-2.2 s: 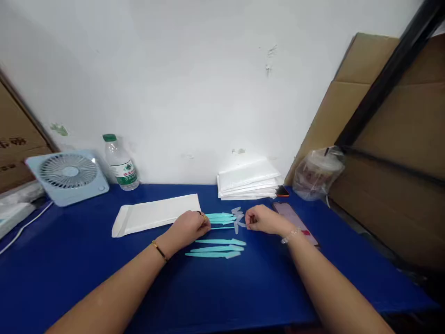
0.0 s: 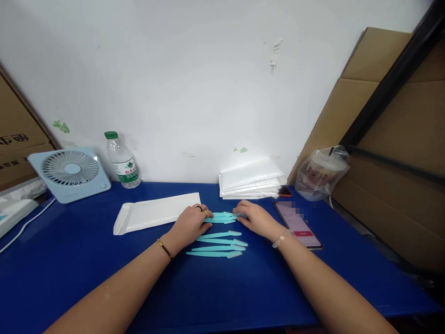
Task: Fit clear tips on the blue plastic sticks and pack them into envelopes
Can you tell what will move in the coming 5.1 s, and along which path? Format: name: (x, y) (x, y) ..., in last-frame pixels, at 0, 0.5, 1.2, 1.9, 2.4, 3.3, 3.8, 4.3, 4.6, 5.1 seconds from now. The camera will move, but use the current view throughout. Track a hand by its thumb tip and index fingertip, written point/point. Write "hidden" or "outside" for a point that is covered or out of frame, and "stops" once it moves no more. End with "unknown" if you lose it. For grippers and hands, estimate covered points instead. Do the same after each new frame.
left hand: (211, 223)/(213, 219) (209, 216)/(209, 221) (207, 212)/(206, 219) (213, 226)/(212, 228) (210, 221)/(207, 223) (207, 220)/(205, 225) (209, 219)/(211, 215) (205, 211)/(204, 217) (205, 211)/(205, 216) (211, 218)/(211, 223)
right hand: (240, 217)/(234, 214) (241, 205)/(238, 203) (238, 211)/(239, 214) (244, 214)/(243, 217) (252, 219)/(248, 220) (238, 220)/(235, 221) (247, 209)/(243, 211) (245, 213)/(243, 214) (242, 206)/(239, 206) (237, 213)/(233, 212)

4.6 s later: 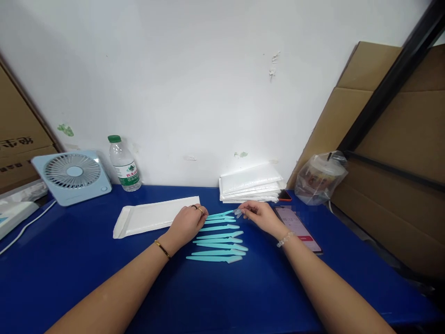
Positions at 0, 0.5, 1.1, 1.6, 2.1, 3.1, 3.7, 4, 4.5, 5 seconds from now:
left hand: (205, 214)/(205, 220) (211, 221)/(211, 227) (205, 223)/(203, 225) (205, 223)/(203, 226) (205, 218)/(205, 218) (206, 219)/(203, 221) (206, 219)/(205, 221) (207, 218)/(206, 220) (214, 248)/(217, 240) (215, 246)/(216, 239)
right hand: (242, 210)/(239, 210) (236, 217)/(233, 216) (244, 216)/(242, 220) (241, 221)/(242, 224) (238, 210)/(236, 211) (241, 220)/(238, 220) (232, 220)/(230, 221) (231, 220)/(230, 221) (235, 259)/(226, 236) (228, 248)/(225, 239)

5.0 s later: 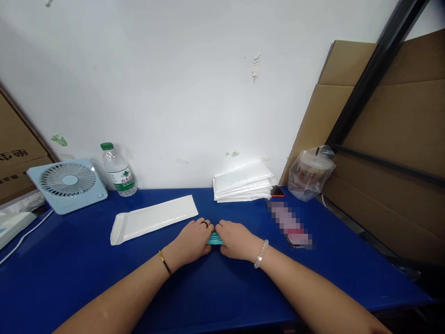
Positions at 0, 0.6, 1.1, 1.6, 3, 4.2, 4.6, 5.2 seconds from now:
white padded envelope: (155, 219) (155, 219) (157, 217) (187, 220) (178, 223) stops
bunch of turquoise plastic sticks: (215, 238) (207, 218) (214, 213) (219, 208) (218, 223) (221, 225) (217, 224) (214, 221)
left hand: (210, 244)/(211, 238) (213, 214)/(212, 199) (172, 209)/(165, 196) (179, 216)/(170, 199) (201, 236)/(206, 211) stops
right hand: (222, 246)/(219, 237) (208, 231)/(208, 228) (208, 228)/(211, 229) (217, 222)/(221, 223) (223, 232)/(218, 214) (243, 196)/(235, 200) (228, 190)/(219, 195) (223, 228)/(220, 222)

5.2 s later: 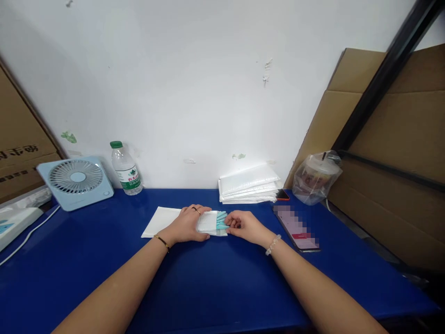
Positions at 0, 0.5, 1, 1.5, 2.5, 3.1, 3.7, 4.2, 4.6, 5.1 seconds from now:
white padded envelope: (184, 222) (184, 223) (183, 223) (181, 228) (207, 195) (205, 263) (204, 261) (201, 248) (182, 210) (182, 195)
bunch of turquoise plastic sticks: (220, 223) (222, 225) (220, 229) (219, 234) hidden hidden hidden hidden hidden hidden
left hand: (208, 239)/(213, 211) (208, 240)/(213, 211) (206, 238)/(215, 212) (213, 256)/(220, 225) (190, 149)/(189, 151) (188, 308)/(184, 320) (193, 322)/(210, 311) (195, 288)/(204, 275) (183, 230)/(193, 208) (182, 199)/(190, 195)
right hand: (230, 229)/(228, 223) (232, 220)/(226, 213) (225, 228)/(220, 223) (233, 222)/(221, 220) (228, 146)/(231, 151) (234, 307)/(235, 315) (226, 306)/(217, 314) (219, 280)/(214, 284) (202, 202)/(206, 207) (259, 172)/(268, 165)

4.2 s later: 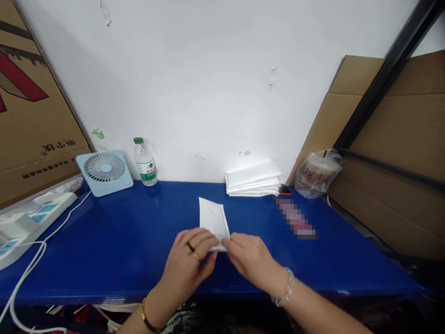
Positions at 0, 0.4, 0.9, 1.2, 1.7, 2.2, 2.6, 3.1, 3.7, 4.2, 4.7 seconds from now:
white padded envelope: (213, 225) (194, 197) (192, 186) (193, 186) stops
white padded envelope: (253, 173) (253, 173) (253, 173) (252, 172) (227, 181) (211, 198) (203, 193) (154, 166) (163, 212) stops
bunch of turquoise plastic sticks: hidden hidden hidden hidden hidden hidden (240, 214) (220, 219) (234, 219) stops
left hand: (210, 251)/(218, 242) (197, 213)/(205, 196) (193, 190)/(199, 187) (191, 191)/(197, 184) (216, 189)/(232, 185) (198, 178)/(189, 170) (192, 167)/(182, 160) (152, 136)/(142, 122) (209, 209)/(209, 203) (215, 212)/(218, 215) (222, 210)/(221, 208)
right hand: (229, 248)/(224, 251) (213, 191)/(215, 196) (263, 167)/(271, 161) (274, 166)/(276, 167) (256, 171)/(258, 173) (238, 212)/(244, 208) (231, 230)/(231, 201) (227, 229)/(222, 210) (238, 211)/(231, 207) (239, 217)/(241, 219) (248, 221)/(250, 220)

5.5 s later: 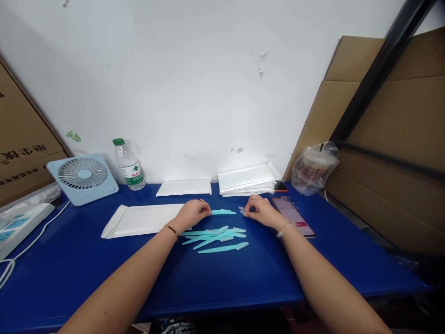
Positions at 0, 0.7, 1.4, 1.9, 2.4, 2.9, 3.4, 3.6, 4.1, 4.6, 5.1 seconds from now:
left hand: (212, 212)/(210, 216) (224, 226)/(217, 230) (207, 224)/(203, 225) (221, 215)/(218, 214) (218, 227)/(215, 226) (222, 217)/(221, 213) (218, 215)/(215, 219) (213, 212)/(213, 212) (221, 226)/(218, 228) (214, 239)/(211, 236) (215, 222)/(212, 220)
right hand: (244, 214)/(246, 215) (235, 222)/(239, 223) (234, 214)/(235, 216) (241, 209)/(245, 213) (226, 227)/(230, 227) (240, 227)/(244, 224) (242, 218)/(245, 220) (244, 217)/(246, 218) (236, 227)/(240, 227) (236, 223)/(239, 225) (240, 216)/(243, 216)

